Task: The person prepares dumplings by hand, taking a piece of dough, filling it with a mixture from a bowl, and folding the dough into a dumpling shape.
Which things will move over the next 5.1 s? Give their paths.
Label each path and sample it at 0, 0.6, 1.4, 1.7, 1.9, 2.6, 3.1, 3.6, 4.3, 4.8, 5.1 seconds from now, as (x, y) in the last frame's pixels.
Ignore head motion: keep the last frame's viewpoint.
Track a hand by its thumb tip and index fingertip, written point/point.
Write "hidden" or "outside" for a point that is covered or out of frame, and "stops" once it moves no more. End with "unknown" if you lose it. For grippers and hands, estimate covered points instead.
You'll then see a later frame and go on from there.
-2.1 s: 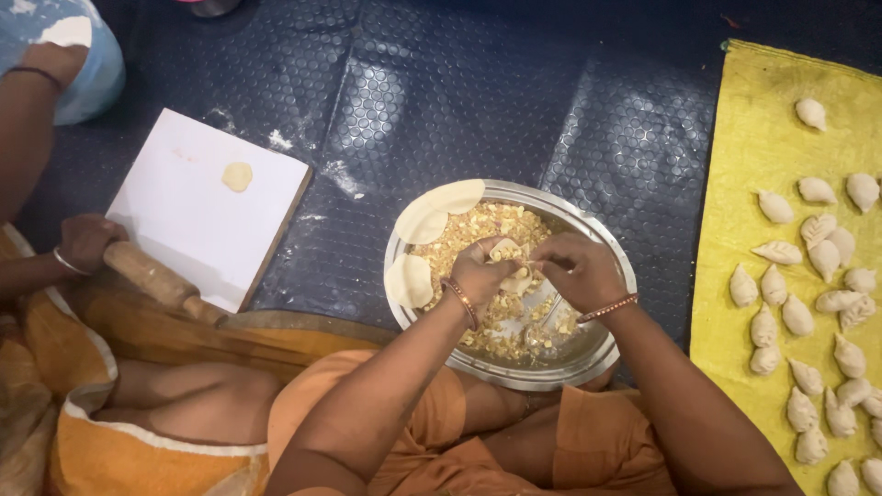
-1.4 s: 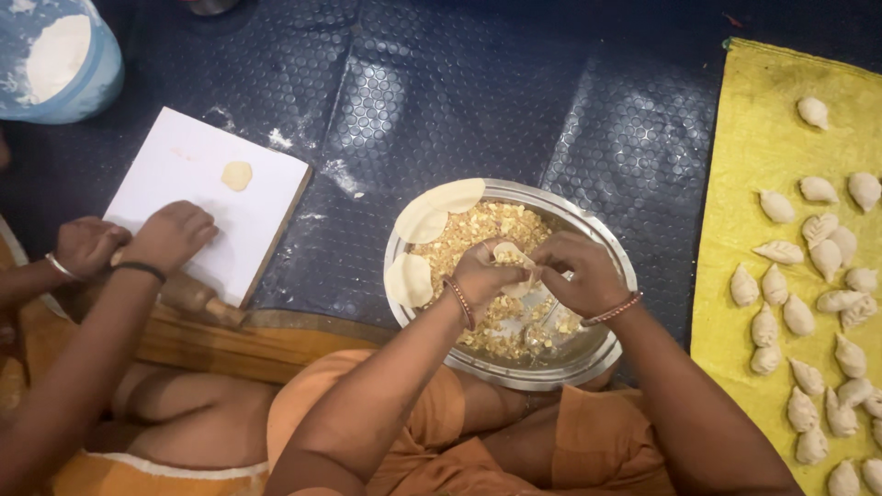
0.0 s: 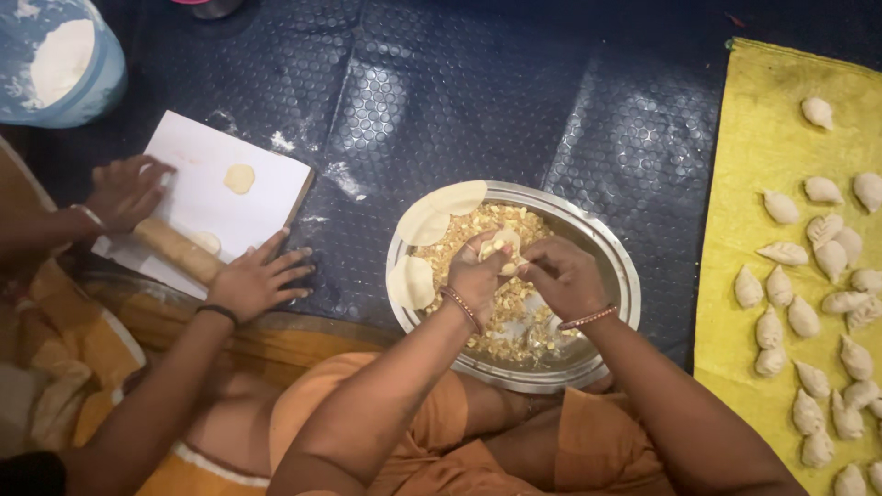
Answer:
filled dough dumpling: (504, 251) (508, 252) (505, 251) (513, 252) (521, 252) (521, 248) (512, 246) (524, 248) (516, 250) (512, 252) (526, 251)
left hand: (507, 247)/(502, 232) (505, 248)/(507, 233) (513, 256)/(506, 233) (510, 261)/(509, 237) (513, 273)/(520, 232) (520, 267)/(521, 224) (517, 264)/(515, 227) (516, 259)/(524, 226) (509, 243)/(520, 234) (504, 251)/(514, 232) (512, 257)/(532, 233)
right hand: (525, 268)/(527, 260) (521, 271)/(523, 263) (526, 268)/(525, 258) (527, 263)/(530, 256) (536, 257)/(539, 247) (538, 263)/(542, 247) (530, 263)/(533, 253) (541, 255)/(539, 247) (528, 267)/(529, 261) (526, 265)/(528, 261) (539, 255)/(546, 246)

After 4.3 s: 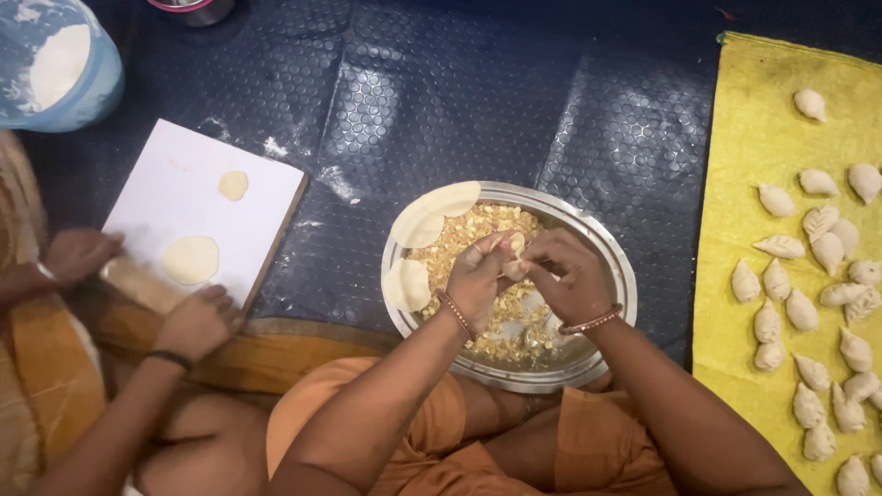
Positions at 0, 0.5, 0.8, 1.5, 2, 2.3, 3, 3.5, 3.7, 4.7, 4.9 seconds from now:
filled dough dumpling: (513, 251) (509, 253) (523, 251) (517, 251) (514, 262) (517, 257) (517, 258) (519, 266) (523, 272) stops
left hand: (506, 243)/(518, 235) (501, 251)/(511, 232) (509, 258)/(529, 233) (517, 263)/(524, 233) (515, 259)/(530, 246) (506, 258)/(518, 236) (516, 258)/(525, 241) (509, 254)/(521, 250) (516, 261)/(526, 258) (522, 267)/(530, 265) (522, 272)/(531, 270)
right hand: (526, 268)/(526, 262) (523, 266)/(525, 262) (536, 256)/(543, 247) (529, 264)/(528, 254) (526, 269)/(525, 264) (532, 263)/(532, 256) (528, 262)/(530, 251) (533, 265)/(531, 256) (530, 267)/(534, 254) (531, 268)/(536, 260) (532, 270)/(536, 263)

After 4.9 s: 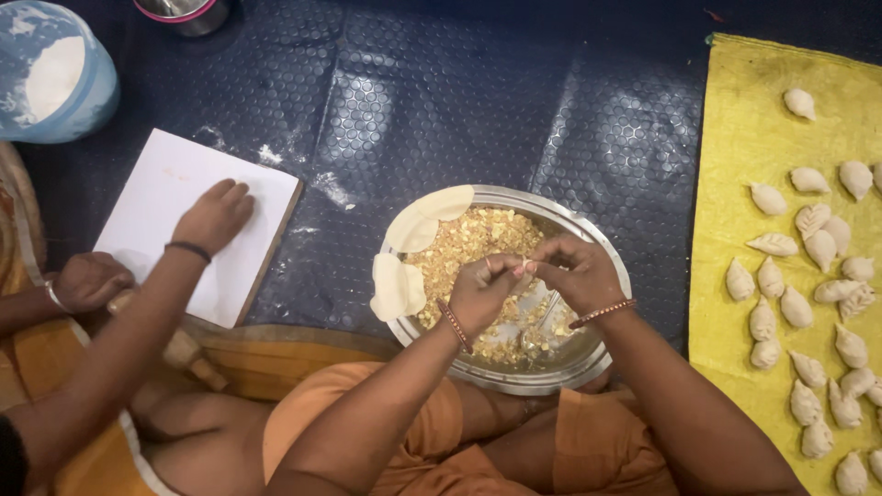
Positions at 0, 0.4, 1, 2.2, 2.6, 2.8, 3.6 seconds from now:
filled dough dumpling: (524, 273) (518, 273) (508, 289) (522, 262) (511, 259) stops
left hand: (520, 271)/(529, 268) (518, 268)/(522, 263) (504, 258)/(516, 261) (502, 247)/(516, 246) (506, 260)/(519, 243) stops
right hand: (530, 269)/(534, 262) (527, 268)/(526, 259) (543, 246)/(529, 248) (513, 279)/(521, 238) (527, 273)/(531, 256) stops

